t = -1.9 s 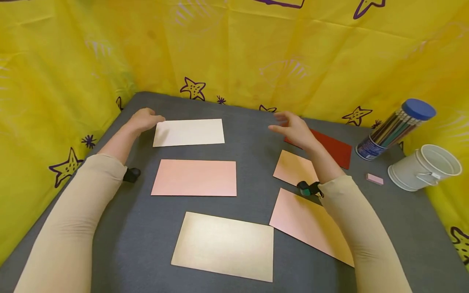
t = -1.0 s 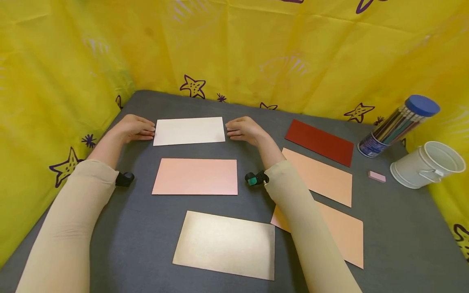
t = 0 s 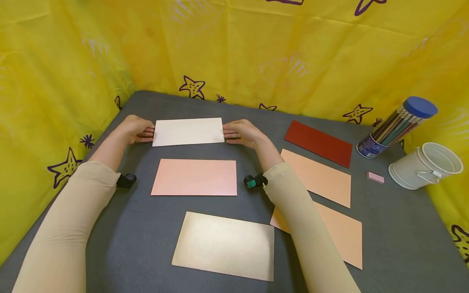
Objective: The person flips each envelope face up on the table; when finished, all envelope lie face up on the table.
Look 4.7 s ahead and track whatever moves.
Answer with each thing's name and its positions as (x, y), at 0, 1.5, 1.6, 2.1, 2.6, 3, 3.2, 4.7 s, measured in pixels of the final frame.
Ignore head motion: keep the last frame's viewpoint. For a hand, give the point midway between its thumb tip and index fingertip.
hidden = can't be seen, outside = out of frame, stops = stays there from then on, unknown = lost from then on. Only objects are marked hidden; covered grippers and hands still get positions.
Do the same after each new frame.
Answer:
white envelope: (188, 131) (208, 118) (209, 116) (216, 112) (215, 116) (217, 115) (218, 115) (220, 119)
left hand: (150, 127) (170, 117) (171, 115) (176, 110) (175, 111) (180, 112) (182, 113) (183, 123)
right hand: (220, 126) (239, 121) (241, 119) (248, 115) (247, 113) (247, 116) (249, 117) (248, 125)

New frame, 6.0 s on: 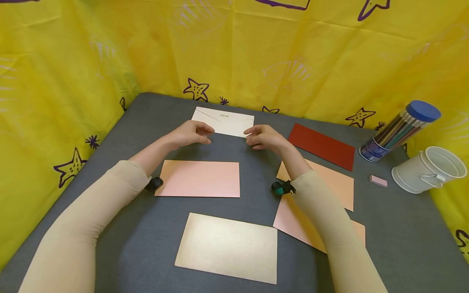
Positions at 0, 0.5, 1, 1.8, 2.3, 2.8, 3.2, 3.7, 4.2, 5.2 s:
pink envelope: (199, 178) (199, 178) (199, 179) (204, 174) (221, 163) (237, 148) (238, 142) (238, 139) (236, 132) (227, 143)
left hand: (208, 136) (211, 162) (207, 171) (208, 163) (200, 151) (198, 142) (199, 140) (197, 138) (194, 130) (189, 132)
right hand: (242, 137) (235, 161) (233, 171) (239, 162) (255, 151) (272, 141) (274, 139) (273, 138) (273, 137) (262, 142)

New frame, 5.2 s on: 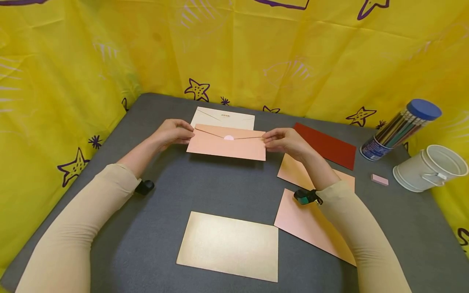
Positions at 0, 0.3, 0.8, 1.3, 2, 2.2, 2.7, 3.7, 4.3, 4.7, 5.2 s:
pink envelope: (227, 142) (224, 144) (216, 147) (214, 151) stops
gold envelope: (230, 246) (230, 246) (230, 246) (230, 246) (230, 246) (230, 246) (230, 246) (230, 246) (230, 245) (230, 245) (226, 236)
left hand: (190, 132) (187, 132) (181, 136) (179, 141) (179, 142) (179, 143) (180, 141) (241, 206) (243, 231) (238, 233) (235, 221)
right hand: (262, 141) (260, 141) (252, 144) (249, 148) (248, 150) (248, 150) (248, 150) (254, 181) (258, 197) (259, 208) (260, 213)

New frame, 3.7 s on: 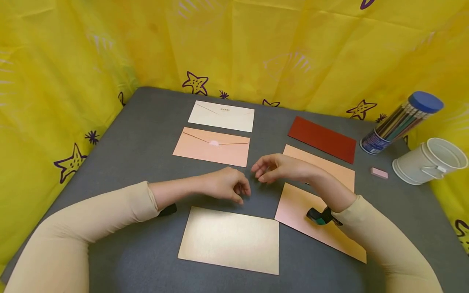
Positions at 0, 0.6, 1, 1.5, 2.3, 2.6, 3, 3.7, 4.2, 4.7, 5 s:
gold envelope: (231, 239) (231, 240) (230, 240) (227, 231) (240, 186) (251, 168) (260, 148) (258, 132) (258, 130) (253, 134) (253, 134)
left hand: (242, 201) (243, 226) (239, 228) (236, 217) (227, 170) (222, 152) (219, 139) (216, 129) (216, 126) (213, 130) (214, 130)
right hand: (254, 176) (258, 192) (260, 204) (261, 209) (274, 179) (286, 164) (294, 148) (300, 135) (295, 133) (291, 136) (290, 132)

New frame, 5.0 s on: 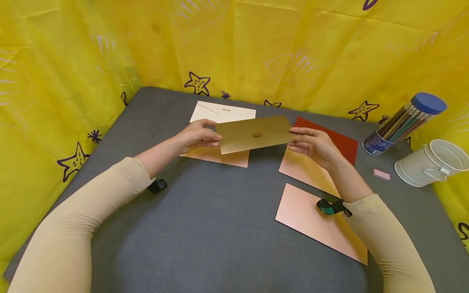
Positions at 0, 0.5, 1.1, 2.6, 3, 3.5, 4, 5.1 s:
gold envelope: (254, 134) (253, 153) (241, 182) (240, 166) (229, 173) (207, 184) stops
left hand: (215, 130) (225, 146) (235, 142) (215, 139) (197, 148) (172, 159) (170, 160) (190, 148)
right hand: (291, 133) (289, 134) (267, 143) (267, 159) (260, 161) (243, 171) (243, 171) (251, 163)

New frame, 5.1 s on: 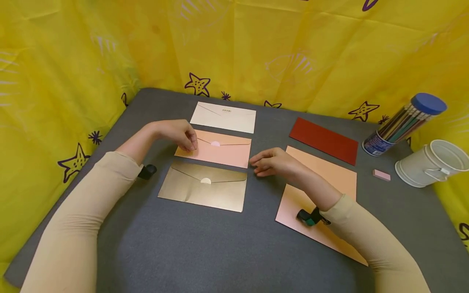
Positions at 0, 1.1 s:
left hand: (190, 149) (273, 119)
right hand: (251, 163) (313, 127)

